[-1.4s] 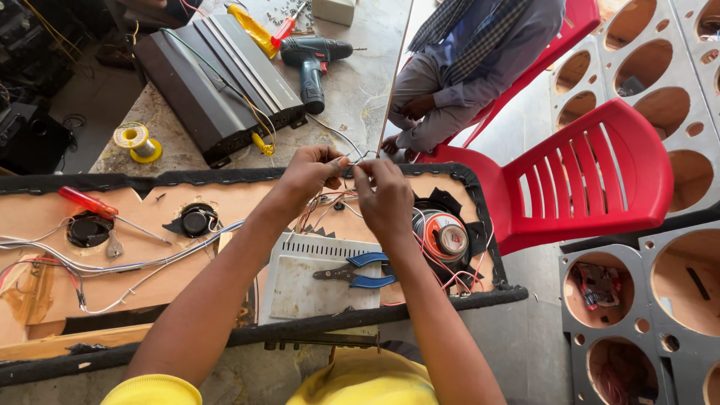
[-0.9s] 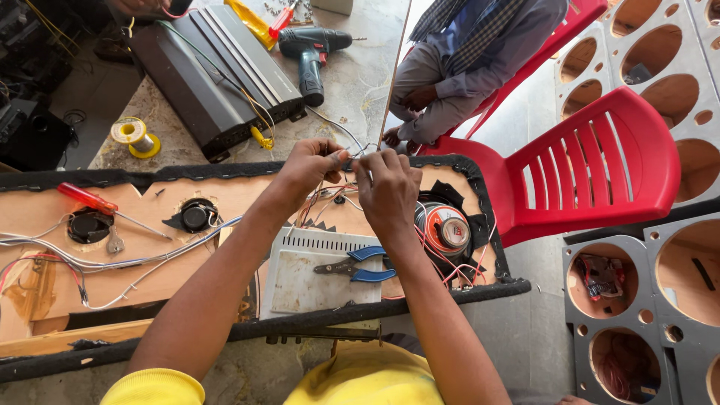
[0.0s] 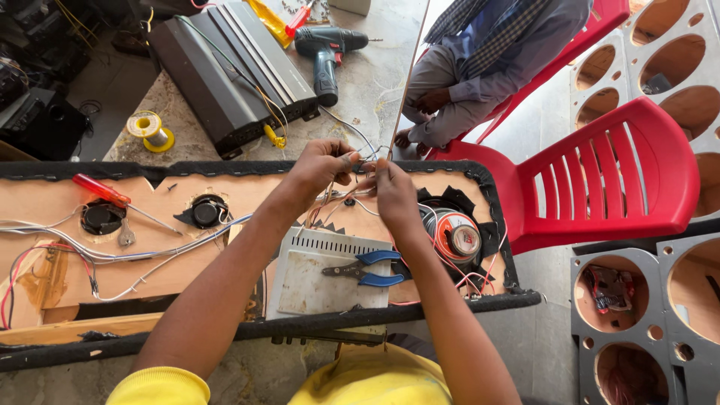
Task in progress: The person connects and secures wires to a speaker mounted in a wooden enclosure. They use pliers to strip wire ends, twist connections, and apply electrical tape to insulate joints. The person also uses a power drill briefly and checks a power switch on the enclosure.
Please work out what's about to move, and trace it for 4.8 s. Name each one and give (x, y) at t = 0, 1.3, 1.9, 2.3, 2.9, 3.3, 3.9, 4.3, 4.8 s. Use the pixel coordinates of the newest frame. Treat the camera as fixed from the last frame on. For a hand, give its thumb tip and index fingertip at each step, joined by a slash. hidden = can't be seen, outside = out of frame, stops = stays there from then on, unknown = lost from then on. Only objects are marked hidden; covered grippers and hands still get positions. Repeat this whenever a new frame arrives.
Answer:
blue and white wire: (370, 151) (368, 146) (373, 148) (375, 149) (373, 143) (369, 147) (374, 137) stops
left hand: (358, 153)/(355, 160) (361, 153)/(360, 159) (364, 171)/(357, 169) (357, 162)/(358, 162) (363, 168)/(365, 168) (369, 163)/(371, 165) (367, 167)/(361, 155) (365, 161)/(359, 158) (359, 158)/(355, 154)
right hand: (378, 156)/(369, 168) (371, 168)/(372, 164) (374, 163)/(377, 161) (380, 163)/(382, 163) (379, 162)/(377, 155) (378, 158)/(380, 158) (376, 156)/(377, 153) (378, 157)/(384, 146) (369, 164)/(373, 162)

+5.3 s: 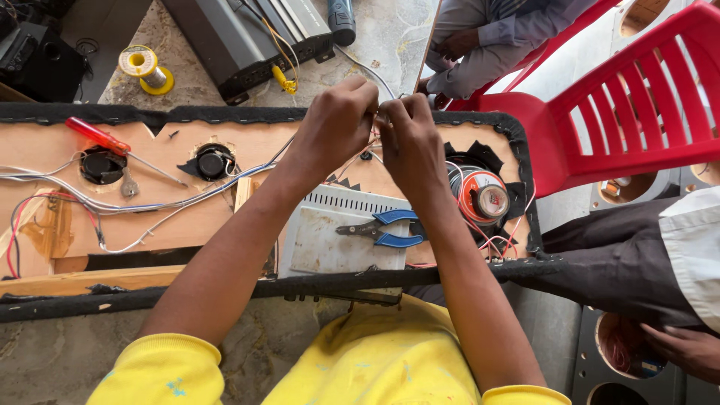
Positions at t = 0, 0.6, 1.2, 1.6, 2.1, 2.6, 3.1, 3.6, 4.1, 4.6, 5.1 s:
blue and white wire: (388, 90) (386, 104) (382, 109) (387, 106) (383, 105) (383, 103) (383, 106) (386, 102) (397, 106) (394, 101) (391, 97)
right hand: (382, 123)/(387, 111) (392, 124)/(391, 115) (396, 120)/(396, 119) (389, 122)/(384, 135) (386, 123)/(390, 126) (383, 131)/(390, 127) (390, 127)/(395, 107) (395, 116)/(388, 125) (386, 122)/(383, 141) (386, 123)/(390, 125) (385, 111)/(391, 118)

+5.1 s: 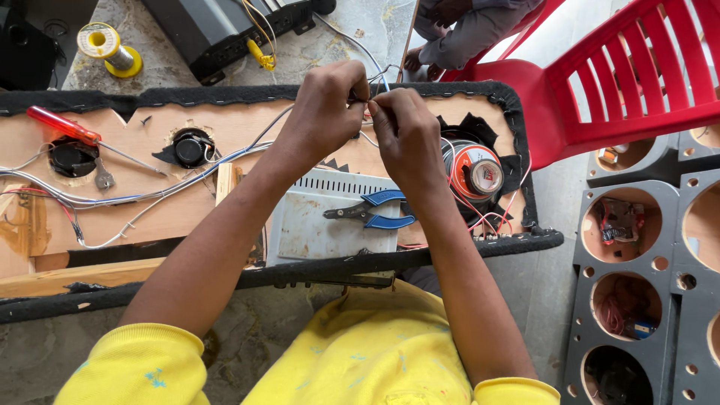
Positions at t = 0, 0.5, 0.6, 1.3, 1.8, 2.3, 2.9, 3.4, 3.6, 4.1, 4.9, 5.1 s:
black and white wire: hidden hidden hidden (395, 41) (589, 321) (435, 326) (434, 142) (408, 187) (373, 185) (415, 181) (458, 169) (464, 170)
red wire: hidden hidden hidden hidden hidden hidden hidden (447, 229) (421, 231) (470, 222) (615, 187) (574, 198)
left hand: (363, 100)/(358, 92) (387, 63)/(359, 39) (390, 66)/(369, 43) outside (612, 215)/(588, 193) (482, 340)/(465, 336) (417, 213)/(411, 214) (354, 179)/(332, 175) (287, 150)/(273, 152) (357, 134)/(348, 141) (399, 123)/(409, 147) (406, 122)/(416, 147)
right hand: (376, 92)/(383, 99) (319, 183)/(339, 185) (326, 177)/(345, 182) (347, 154)/(359, 154) (505, 305)/(560, 268) (480, 341)/(477, 334) (512, 403)/(512, 402) (411, 204)/(424, 200) (425, 188)/(433, 182) (490, 201)/(490, 195) (604, 189)/(598, 188) (586, 186)/(604, 192)

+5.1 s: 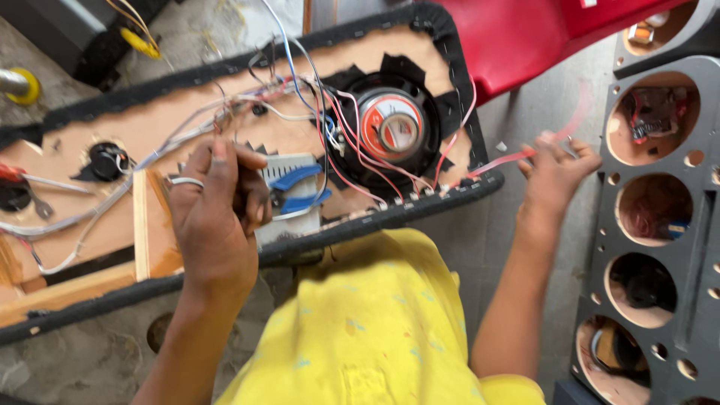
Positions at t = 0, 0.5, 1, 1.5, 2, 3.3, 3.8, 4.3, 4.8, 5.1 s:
black and white wire: (324, 180) (330, 197) (356, 110) (393, 262) (390, 271) (339, 256) (332, 243) (344, 254) stops
red wire: (540, 150) (460, 116) (390, 166) (400, 350) (380, 335) (341, 350) (364, 345) (368, 319) (364, 309) (363, 299)
left hand: (217, 149)/(250, 171) (286, 202)/(296, 215) (401, 162)/(409, 148) (367, 386)/(379, 374) (363, 370)/(351, 337) (325, 356)/(320, 345) (297, 337)/(320, 342) (317, 339)/(327, 338) (309, 334)/(327, 330) (309, 335)/(320, 325)
right hand: (551, 133)/(579, 135) (451, 113)/(468, 99) (394, 246)/(399, 233) (418, 364)/(424, 359) (409, 336)/(408, 320) (353, 344)/(353, 348) (360, 393)/(384, 358) (358, 336)/(369, 331) (356, 336)/(368, 319) (362, 315)/(345, 316)

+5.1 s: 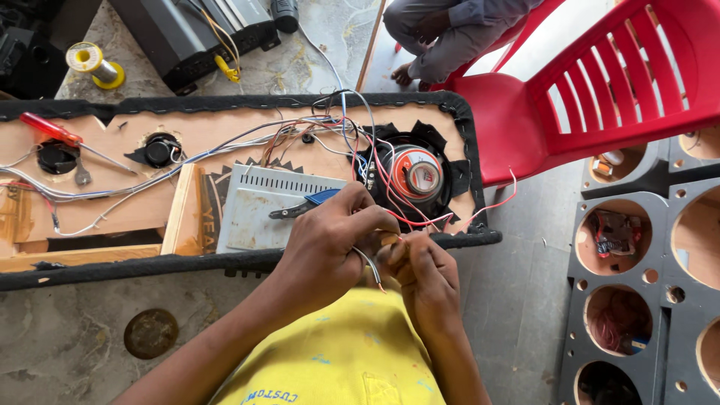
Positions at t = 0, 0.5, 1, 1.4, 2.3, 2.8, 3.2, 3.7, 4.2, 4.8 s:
teal cordless drill: (286, 8) (286, 8) (286, 8) (286, 8) outside (329, 110) (335, 110) (348, 106) outside (362, 12)
black drill battery pack: (287, 24) (287, 24) (287, 24) (287, 24) (367, 82) (410, 196) (418, 205) (427, 212) (595, 157) (482, 142)
black and white wire: (363, 253) (360, 253) (349, 227) (365, 233) (351, 268) stops
red wire: (416, 223) (404, 221) (365, 201) (356, 238) (370, 214) stops
left hand: (372, 241)/(389, 225) (376, 220)/(375, 210) (336, 156)/(327, 151) (307, 164)/(308, 164) (264, 137)/(296, 116) (360, 105)/(364, 111) (365, 108)/(368, 115) (376, 104)/(373, 111) (311, 17)/outside (350, 27)/(334, 6)
right hand: (408, 242)/(393, 244) (404, 220)/(393, 228) (357, 162)/(359, 160) outside/(323, 2) (365, 57)/(367, 78) (369, 201)/(399, 147) (379, 201)/(410, 157) (389, 203)/(417, 159) (598, 169)/(586, 148) (462, 152)/(487, 128)

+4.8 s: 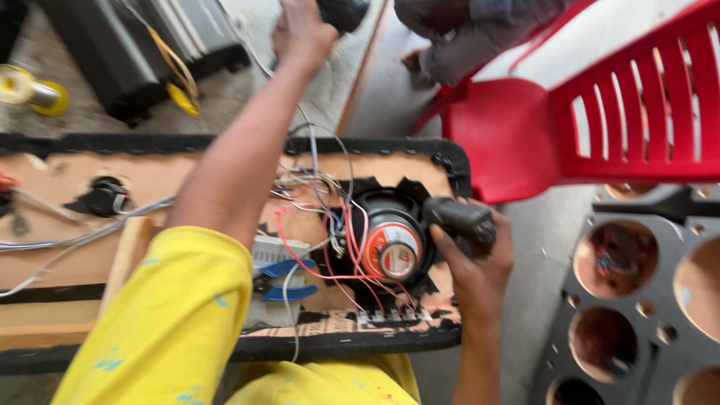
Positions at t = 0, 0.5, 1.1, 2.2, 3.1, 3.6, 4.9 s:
teal cordless drill: (341, 11) (309, 36) (252, 80) stops
black drill battery pack: (459, 220) (396, 185) (375, 175) stops
black and white wire: (288, 281) (288, 281) (280, 321) (323, 340) (234, 217) stops
red wire: (326, 276) (326, 276) (326, 276) (387, 302) (380, 286) (367, 259) (392, 258)
right hand: (434, 230)/(467, 203) (394, 202)/(397, 164) (438, 261)/(441, 251) (329, 381)/(324, 373) (386, 295)/(383, 293) (410, 275)/(417, 274) (400, 255)/(400, 252)

